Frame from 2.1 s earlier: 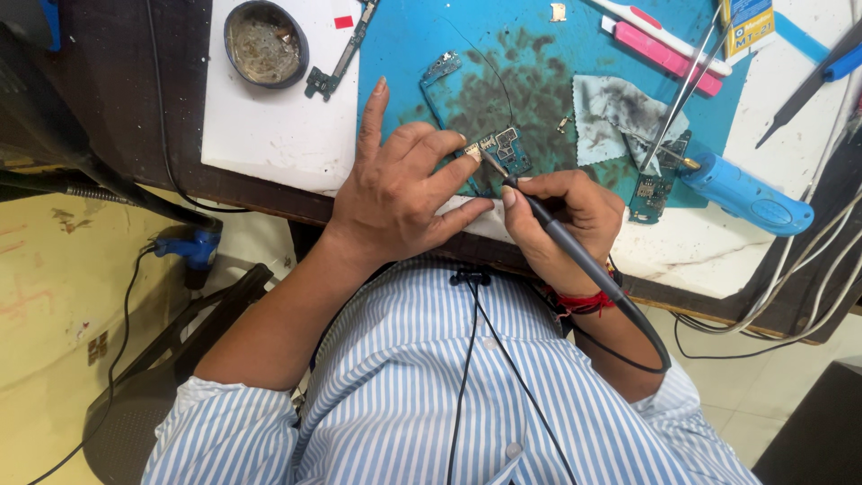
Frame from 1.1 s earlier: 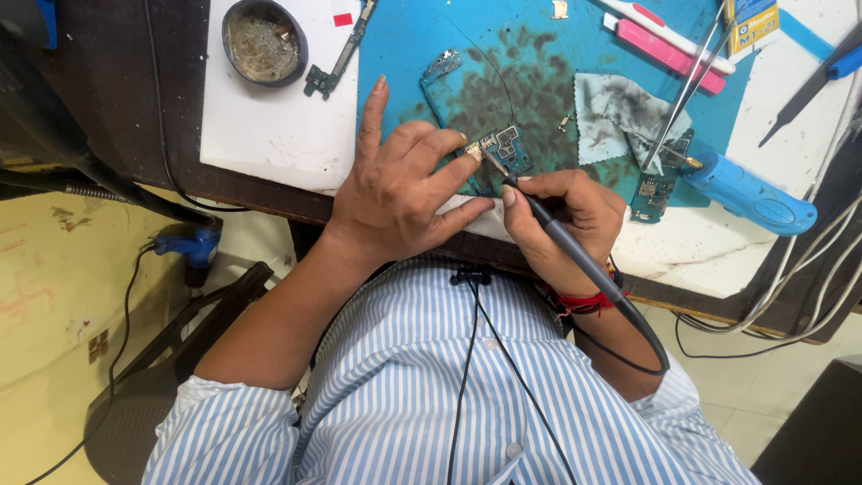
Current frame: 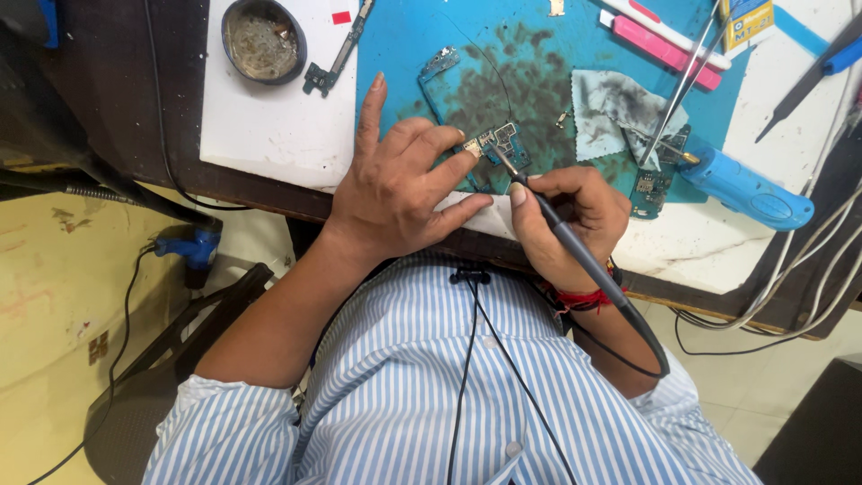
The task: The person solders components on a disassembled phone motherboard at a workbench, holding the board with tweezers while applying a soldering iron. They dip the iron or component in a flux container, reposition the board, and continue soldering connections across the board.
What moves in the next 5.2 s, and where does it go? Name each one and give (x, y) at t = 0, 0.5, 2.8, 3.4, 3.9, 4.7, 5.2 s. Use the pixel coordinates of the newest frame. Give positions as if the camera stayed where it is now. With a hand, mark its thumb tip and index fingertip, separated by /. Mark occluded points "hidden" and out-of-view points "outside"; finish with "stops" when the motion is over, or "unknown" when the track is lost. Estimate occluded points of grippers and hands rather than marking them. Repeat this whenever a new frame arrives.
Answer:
grey soldering iron: (563, 232) (613, 172) hidden hidden hidden hidden hidden
round flux tin: (263, 40) (263, 40) (271, 41) (404, 122) (394, 107) (410, 127) (412, 130)
metal tweezers: (683, 82) (683, 82) (683, 82) (687, 68) (761, 106) (516, 174) (498, 183)
left hand: (485, 202)/(467, 154) (478, 187)/(464, 140) (333, 78)/(218, 3) (447, 150)/(386, 74) (440, 127)/(385, 54) (461, 147)/(405, 77) (460, 150)/(405, 80)
right hand: (521, 187)/(539, 183) (566, 107)/(584, 110) (337, 93)/(346, 59) (650, 130)/(669, 149) (811, 94)/(807, 101) (492, 163)/(502, 135) (469, 169)/(476, 150)

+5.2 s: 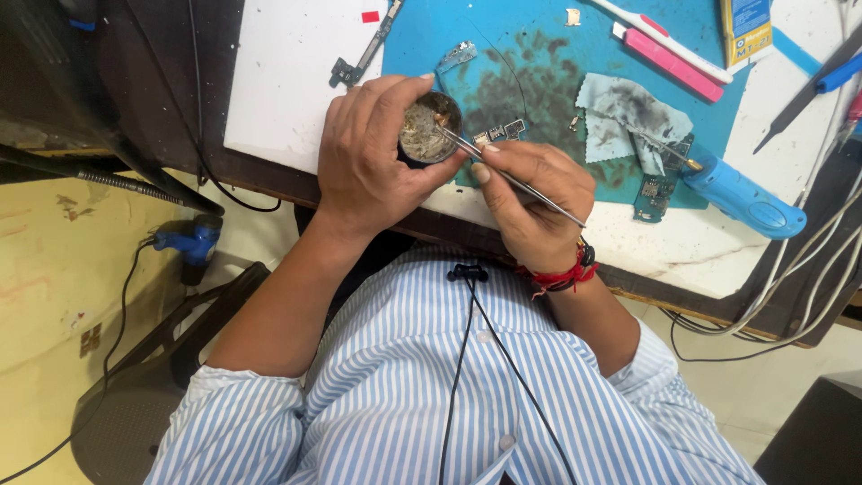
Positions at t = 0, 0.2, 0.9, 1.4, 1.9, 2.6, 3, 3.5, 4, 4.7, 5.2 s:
round flux tin: (428, 128) (430, 131) (433, 134) (430, 127) (377, 37) stops
metal tweezers: (515, 179) (509, 178) (500, 178) (511, 180) (597, 179) (561, 201) (542, 198) (538, 199) (542, 204) (523, 205) (531, 211)
dark green circuit board with narrow arm: (379, 36) (379, 36) (379, 36) (379, 36) outside (333, 15) stops
left hand: (472, 152)/(423, 80) (473, 157)/(426, 85) (477, 173)/(428, 92) (473, 159)/(424, 80) (422, 70)/outside (492, 187)/(468, 133) (475, 171)/(462, 148) unknown
right hand: (481, 169)/(489, 150) (476, 170)/(482, 152) (467, 173)/(472, 154) (480, 178)/(487, 156) (571, 179)/(581, 156) (542, 190)/(546, 174) (522, 196)/(528, 177) (524, 195)/(527, 177) (533, 199)/(534, 184) (513, 200)/(513, 186) (520, 206)/(522, 195)

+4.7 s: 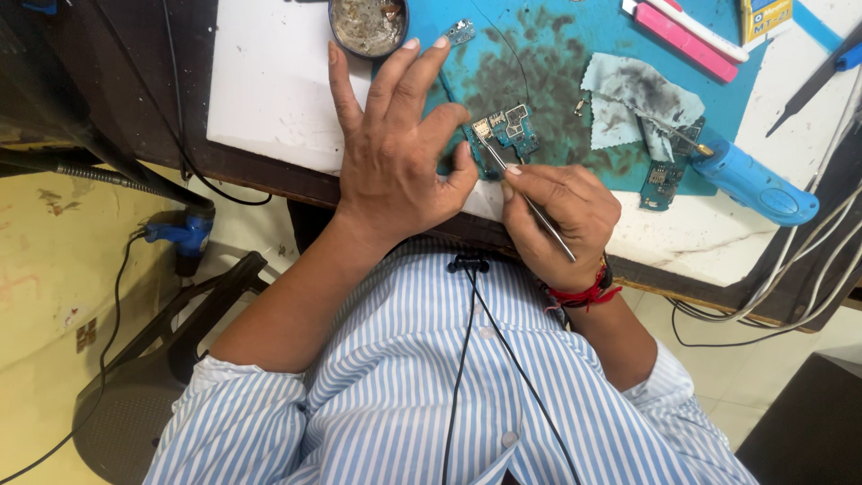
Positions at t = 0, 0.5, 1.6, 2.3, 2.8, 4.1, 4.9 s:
metal tweezers: (525, 197) (533, 202) (537, 190) (549, 189) (542, 191) (602, 90) (396, 198)
left hand: (462, 145)/(452, 133) (461, 142)/(451, 132) (486, 159)/(469, 125) (486, 155)/(467, 127) (482, 153)/(468, 129) (483, 148)/(468, 121) (397, 164)/(391, 134)
right hand: (514, 189)/(513, 175) (520, 194)/(523, 183) (526, 183)/(530, 167) (532, 189)/(541, 167) (531, 185)/(535, 173) (584, 108)/(603, 85) (482, 168)/(458, 116)

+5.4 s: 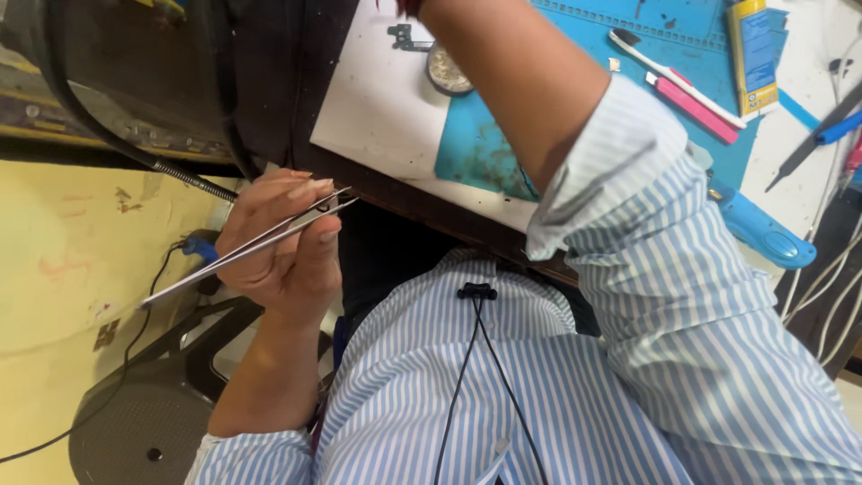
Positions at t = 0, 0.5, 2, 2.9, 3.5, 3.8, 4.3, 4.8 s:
grey soldering iron: hidden hidden (618, 217) (662, 218) (567, 165) (568, 164) (590, 168) (594, 175)
metal tweezers: (256, 245) (229, 205) (456, 144) (452, 140) (445, 151) (445, 152) (447, 131) (457, 140)
left hand: (335, 221)/(312, 190) (316, 211)/(303, 175) (507, 150)/(489, 137) (505, 150)/(488, 132) (493, 145)/(480, 127) (485, 147)/(478, 126) (501, 137)/(497, 122) (513, 148)/(504, 134)

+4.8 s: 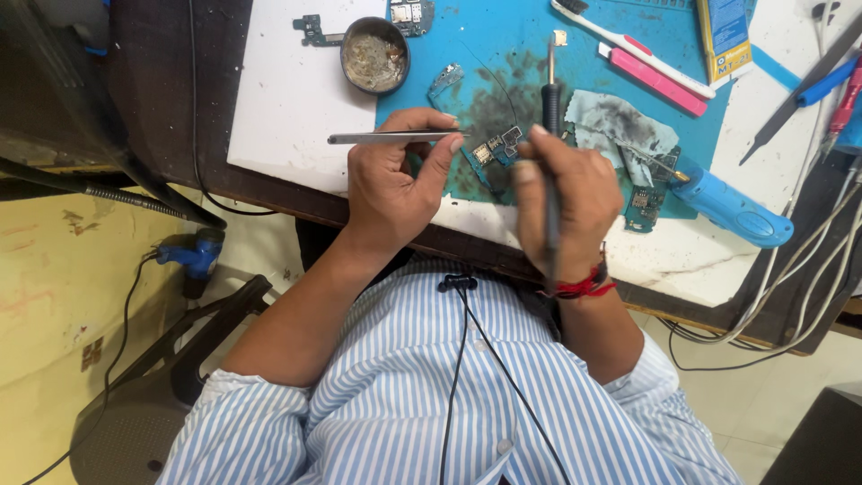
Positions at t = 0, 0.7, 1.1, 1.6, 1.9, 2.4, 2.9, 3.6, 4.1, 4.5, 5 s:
grey soldering iron: (552, 162) (609, 174) (612, 183) (608, 190) stops
metal tweezers: (399, 137) (414, 152) (415, 152) (425, 153) (433, 156) stops
left hand: (461, 140)/(450, 124) (471, 148)/(459, 133) (471, 147)/(459, 135) (472, 151)/(465, 143) (478, 155)/(471, 147) stops
right hand: (518, 165)/(545, 121) (588, 154)/(582, 140) (581, 156)/(578, 156) (578, 163)/(568, 166) (574, 160)/(566, 166) stops

